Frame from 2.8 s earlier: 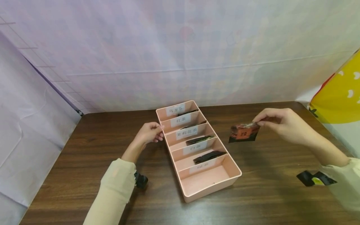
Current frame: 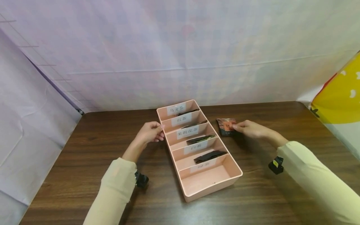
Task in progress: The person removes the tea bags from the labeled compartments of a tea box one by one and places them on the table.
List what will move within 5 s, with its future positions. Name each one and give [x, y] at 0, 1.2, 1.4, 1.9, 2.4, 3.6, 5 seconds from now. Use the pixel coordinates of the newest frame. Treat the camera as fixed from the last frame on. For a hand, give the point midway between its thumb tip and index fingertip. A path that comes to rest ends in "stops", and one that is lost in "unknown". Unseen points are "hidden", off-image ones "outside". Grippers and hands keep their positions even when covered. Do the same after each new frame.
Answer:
red and black tea bag: [227, 126] [218, 117] stops
right hand: [236, 126] [226, 118] [227, 118] [226, 115] [230, 116] [227, 148] [227, 150]

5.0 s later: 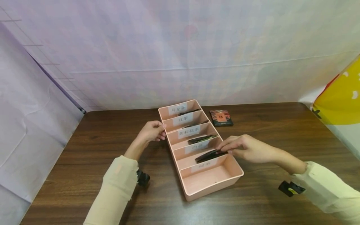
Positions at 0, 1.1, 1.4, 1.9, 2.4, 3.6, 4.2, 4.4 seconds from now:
teal tea bag with white flowers: [209, 154] [211, 144] [213, 139] [219, 132] [231, 126] [261, 134] [257, 131] [253, 134]
right hand: [228, 150] [230, 138] [234, 132] [240, 126] [250, 120] [275, 124] [270, 122] [270, 122]

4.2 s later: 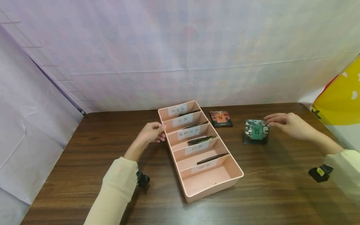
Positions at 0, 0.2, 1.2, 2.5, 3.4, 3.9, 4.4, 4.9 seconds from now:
teal tea bag with white flowers: [256, 131] [252, 135] [252, 134] [244, 122] [242, 118] stops
right hand: [270, 123] [270, 122] [262, 137] [253, 124] [251, 119] [251, 118] [252, 116] [250, 115]

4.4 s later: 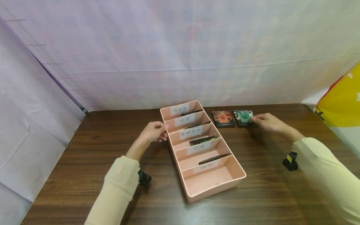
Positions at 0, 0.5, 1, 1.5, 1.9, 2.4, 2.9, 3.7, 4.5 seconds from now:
right hand: [255, 117] [253, 115] [245, 124] [238, 141] [235, 149] [233, 156] [233, 156] [232, 153] [234, 146]

